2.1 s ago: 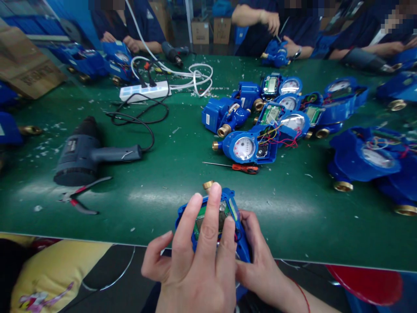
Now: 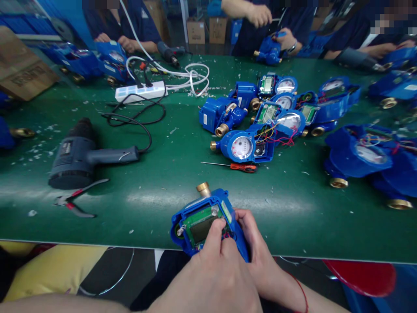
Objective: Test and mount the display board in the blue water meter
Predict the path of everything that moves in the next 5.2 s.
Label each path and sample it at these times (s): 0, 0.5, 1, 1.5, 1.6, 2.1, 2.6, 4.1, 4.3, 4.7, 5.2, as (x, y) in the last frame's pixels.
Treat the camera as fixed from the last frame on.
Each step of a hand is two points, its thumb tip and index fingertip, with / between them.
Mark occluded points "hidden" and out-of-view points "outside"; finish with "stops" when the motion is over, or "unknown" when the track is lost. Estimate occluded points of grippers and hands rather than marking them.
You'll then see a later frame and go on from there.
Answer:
blue water meter with display board: (208, 237) (208, 236) (208, 236) (208, 237) (208, 237) (207, 239) (207, 237) (218, 241) (218, 242) (223, 237) (225, 231)
left hand: (253, 275)/(241, 291) (261, 284)/(248, 292) (259, 272)/(249, 282) (258, 280)/(247, 290) (259, 275)/(248, 287) (250, 274)/(242, 280) (260, 276)/(249, 277) unknown
right hand: (217, 259)/(229, 223) (219, 251)/(228, 222) (218, 260)/(229, 222) (218, 253)/(227, 221) (222, 245)/(228, 221) (220, 249)/(227, 221) (223, 239)/(227, 220) (240, 264)/(235, 218) (237, 265)/(234, 219) (234, 251)/(232, 217) (235, 179)/(233, 169)

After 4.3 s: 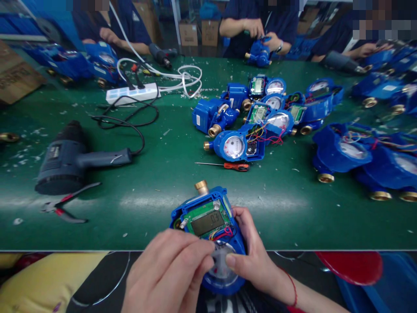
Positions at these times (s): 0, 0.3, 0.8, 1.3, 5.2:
blue water meter with display board: (211, 239) (215, 234) (218, 228) (216, 225) (220, 215)
orange-handled screwdriver: (227, 165) (227, 165) (227, 165) (227, 165) (267, 198)
left hand: (204, 254)/(213, 249) (217, 221)/(212, 188) (219, 204)/(211, 178) (217, 205)/(209, 178) (214, 214)/(198, 191)
right hand: (228, 260)/(227, 217) (226, 247)/(225, 214) (228, 178)/(226, 168) (236, 170)/(231, 168) (297, 179)/(293, 192)

